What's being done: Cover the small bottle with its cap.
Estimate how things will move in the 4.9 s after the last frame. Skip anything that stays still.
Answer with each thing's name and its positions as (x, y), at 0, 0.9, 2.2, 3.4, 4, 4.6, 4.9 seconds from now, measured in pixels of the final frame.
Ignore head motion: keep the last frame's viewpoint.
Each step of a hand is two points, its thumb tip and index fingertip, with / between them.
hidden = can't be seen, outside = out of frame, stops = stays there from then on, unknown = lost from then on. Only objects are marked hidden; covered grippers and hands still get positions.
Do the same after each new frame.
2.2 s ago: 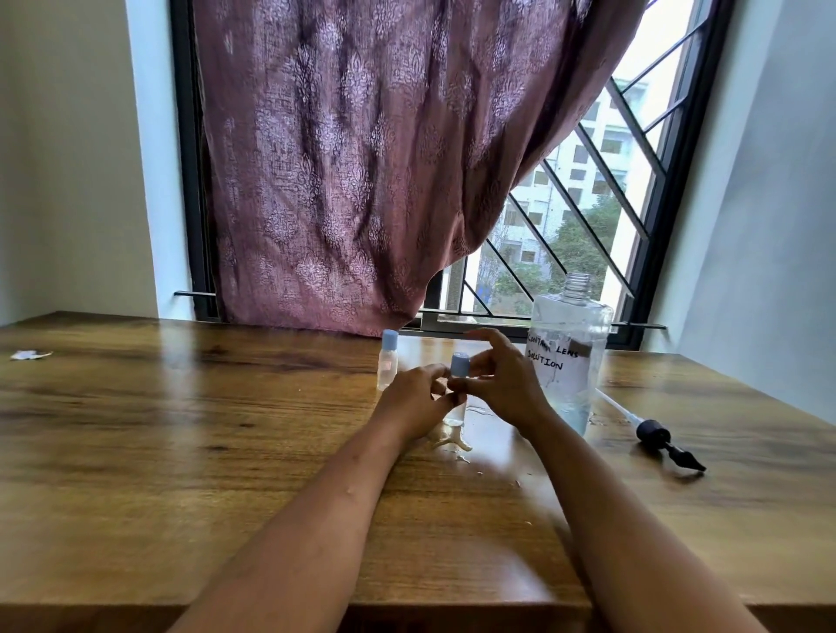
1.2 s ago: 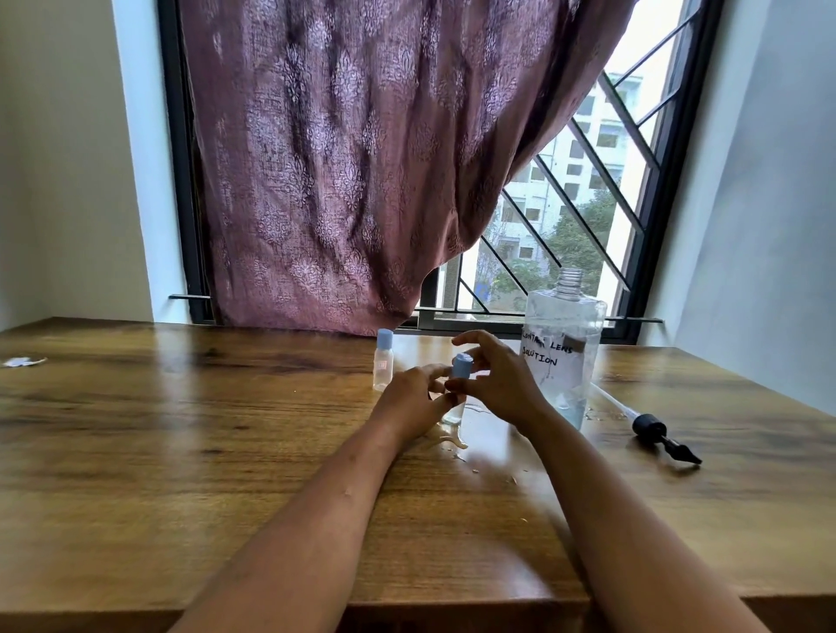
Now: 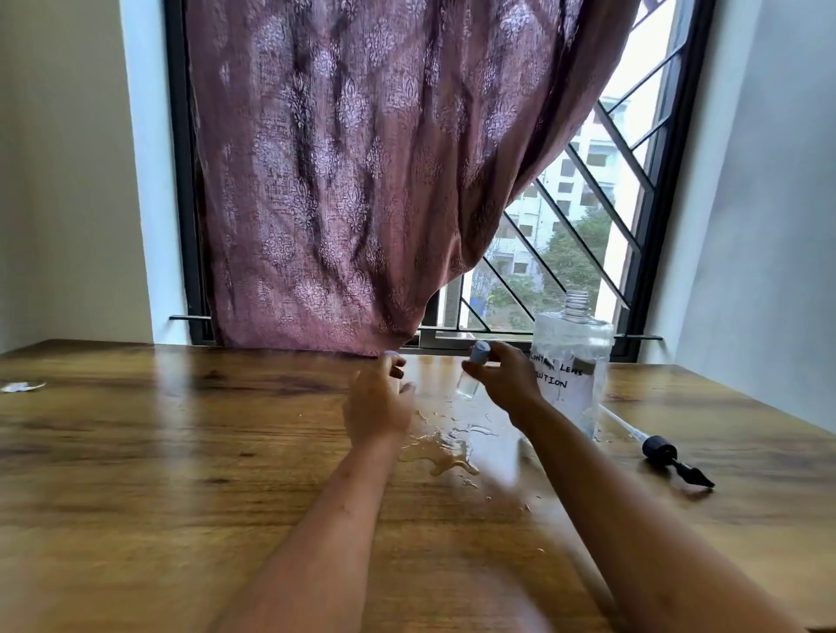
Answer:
small clear bottle: (393, 380) (385, 389) (454, 421) (456, 411) (455, 417) (456, 412) (464, 422)
small blue cap: (391, 355) (388, 357) (452, 377) (456, 370) (470, 374) (466, 376) (484, 394)
left hand: (411, 379)/(400, 359) (378, 382)/(363, 374) (464, 403)/(456, 399) (463, 400)/(457, 396) (469, 410)/(457, 402) (475, 409)/(463, 392) (487, 423)/(473, 399)
right hand: (463, 363)/(474, 349) (381, 358)/(383, 327) (448, 383)/(440, 368) (464, 347)/(456, 345) (440, 373)/(458, 372) (465, 378)/(441, 363) (452, 344)/(446, 369)

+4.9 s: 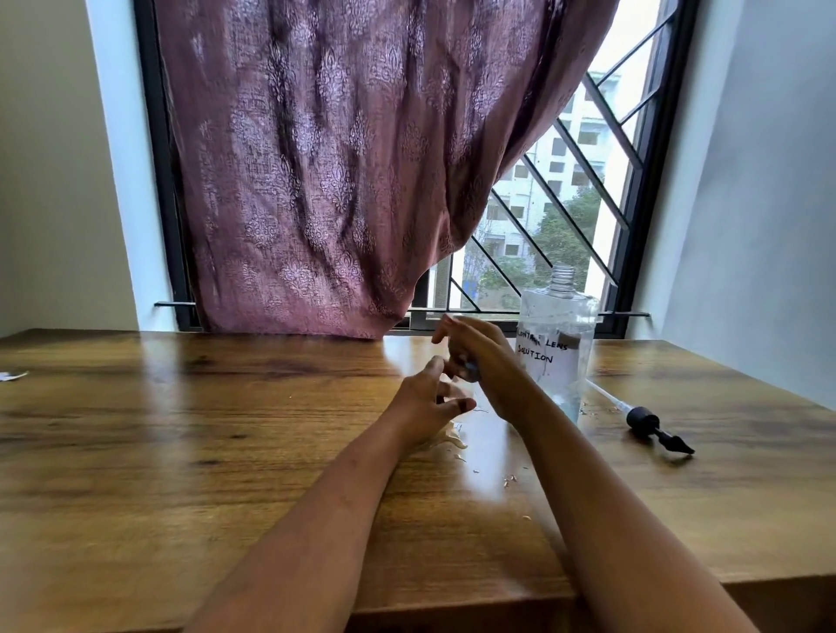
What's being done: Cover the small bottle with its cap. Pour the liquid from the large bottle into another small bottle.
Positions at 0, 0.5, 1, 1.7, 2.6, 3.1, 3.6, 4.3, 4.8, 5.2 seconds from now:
small clear bottle: (451, 398) (493, 390) (475, 398) (467, 406) (467, 397) stops
large clear labeled bottle: (554, 348) (554, 348) (549, 356) (541, 368) (561, 363) (561, 360) (561, 357) stops
left hand: (474, 399)/(460, 376) (502, 400)/(490, 375) (487, 400)/(473, 381) (481, 403)/(467, 382) (479, 401)/(466, 363) (480, 400)/(466, 364) (479, 400)/(468, 365) (481, 402)/(470, 368) stops
right hand: (437, 321)/(432, 346) (613, 274)/(626, 286) (525, 334)/(570, 326) (523, 402)/(528, 339) (561, 393)/(548, 335) (565, 393)/(544, 333) (566, 385)/(537, 330) stops

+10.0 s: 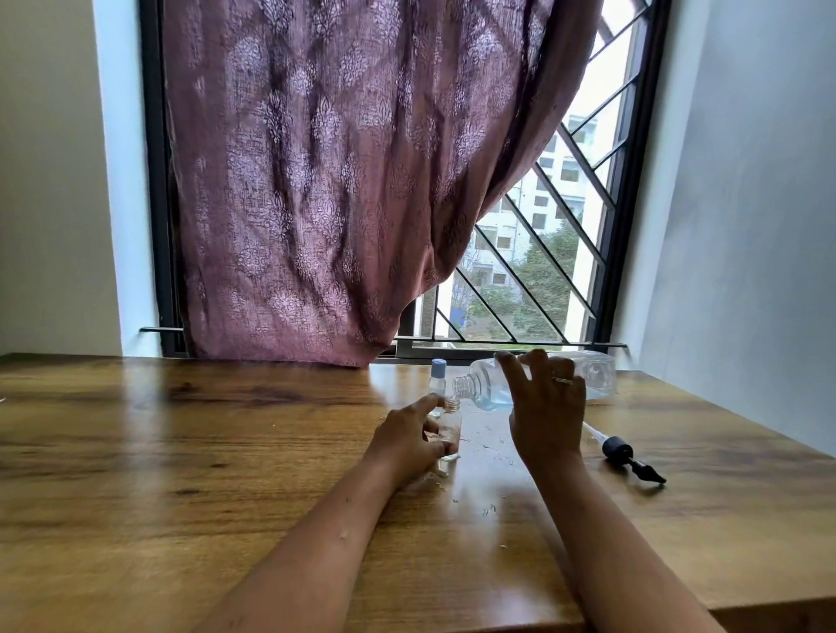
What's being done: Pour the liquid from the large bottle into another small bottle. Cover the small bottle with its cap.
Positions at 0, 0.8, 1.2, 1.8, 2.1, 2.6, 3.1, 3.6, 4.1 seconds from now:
small blue cap: hidden hidden hidden hidden hidden hidden hidden (490, 367) (452, 397)
left hand: (456, 447)/(453, 401) (455, 446)/(453, 400) (457, 446)/(452, 398) (456, 447)/(452, 400) (457, 446)/(451, 399) (456, 445)/(450, 397) (464, 434)/(446, 396) (463, 432)/(449, 420) (460, 432)/(448, 418)
right hand: (544, 409)/(514, 356) (547, 405)/(515, 355) (547, 405)/(513, 354) (547, 408)/(513, 354) (548, 408)/(514, 354) (519, 396)/(535, 341) (513, 361)/(567, 341) (484, 373)/(477, 343) (448, 400)/(429, 380)

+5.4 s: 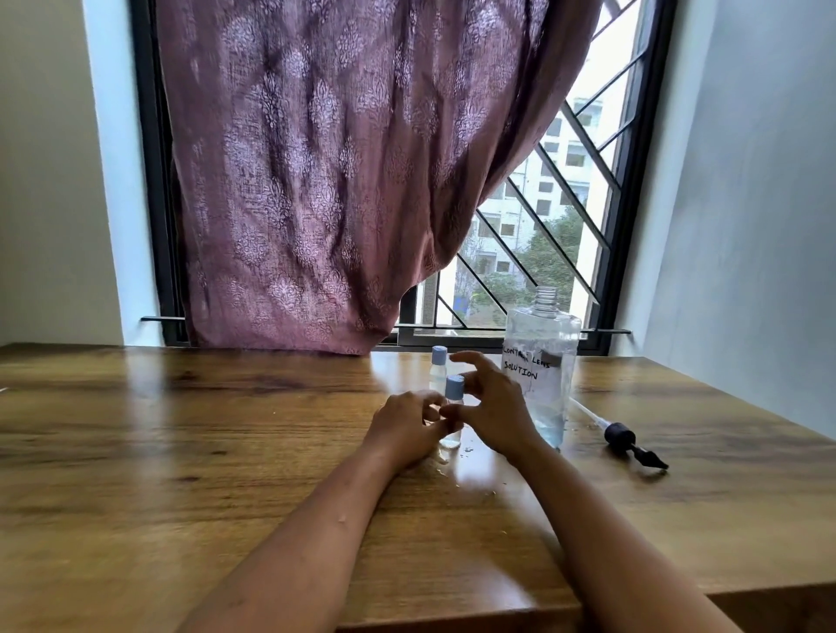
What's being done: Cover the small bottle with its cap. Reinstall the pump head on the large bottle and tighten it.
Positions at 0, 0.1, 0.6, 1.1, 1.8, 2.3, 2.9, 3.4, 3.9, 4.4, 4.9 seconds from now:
small clear bottle: (451, 428) (452, 429) (454, 423) (447, 384) (394, 392) stops
small blue cap: (455, 388) (459, 388) (460, 385) (459, 349) (396, 361) stops
large clear labeled bottle: (538, 371) (538, 371) (538, 371) (538, 371) (538, 371) (538, 371) (542, 372) (534, 372) (520, 369) (516, 369) (530, 367)
black pump head with tube: (620, 437) (620, 437) (620, 437) (620, 437) (620, 437) (620, 437) (615, 438) (570, 445) (584, 370) (680, 128) (601, 176)
left hand: (465, 420)/(452, 411) (465, 422)/(456, 411) (465, 418)/(450, 409) (444, 377)/(423, 368) (380, 386)/(381, 366) (410, 399)/(411, 378) (583, 414)/(508, 344) (572, 413)/(499, 345) (558, 406)/(488, 342) (550, 407)/(482, 340) (554, 411)/(491, 338)
right hand: (442, 411)/(449, 360) (442, 410)/(460, 367) (447, 393)/(449, 376) (439, 355)/(450, 338) (389, 376)/(393, 353) (455, 373)/(442, 362) (604, 452)/(595, 433) (602, 433)/(564, 413) (595, 373)/(583, 359) (654, 149)/(639, 159) (575, 189)/(575, 211)

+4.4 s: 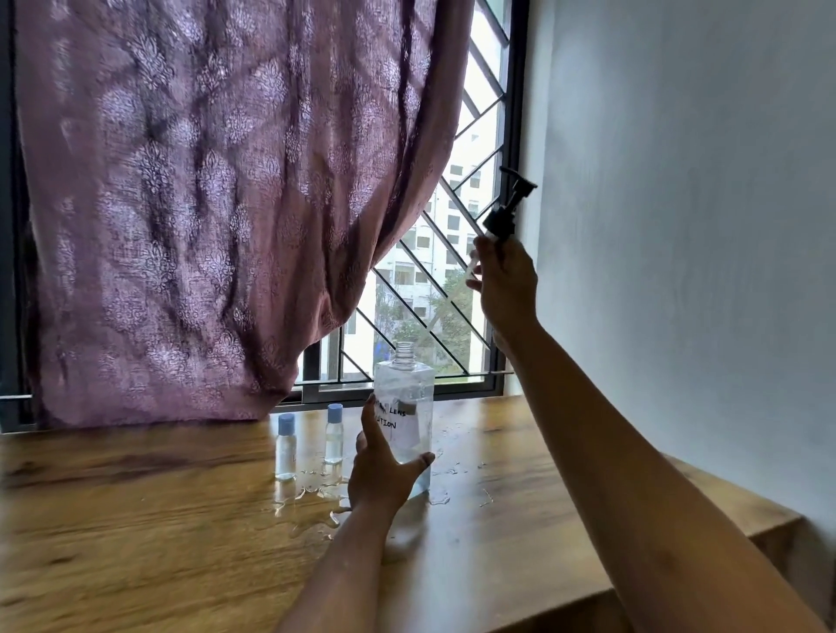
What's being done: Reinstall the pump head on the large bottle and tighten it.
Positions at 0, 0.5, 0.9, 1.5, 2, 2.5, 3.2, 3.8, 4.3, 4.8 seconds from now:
black pump head with tube: (500, 222) (454, 253) (418, 327) (410, 335) (415, 337) (418, 341) stops
right hand: (485, 237)/(477, 242) (434, 263)/(439, 280) (406, 347)/(419, 337) (405, 333)/(406, 336) (393, 343)/(425, 340) (391, 346)/(432, 331) (386, 357)/(419, 342) (398, 348)/(411, 340) (398, 345)/(409, 343) (402, 350)/(407, 350)

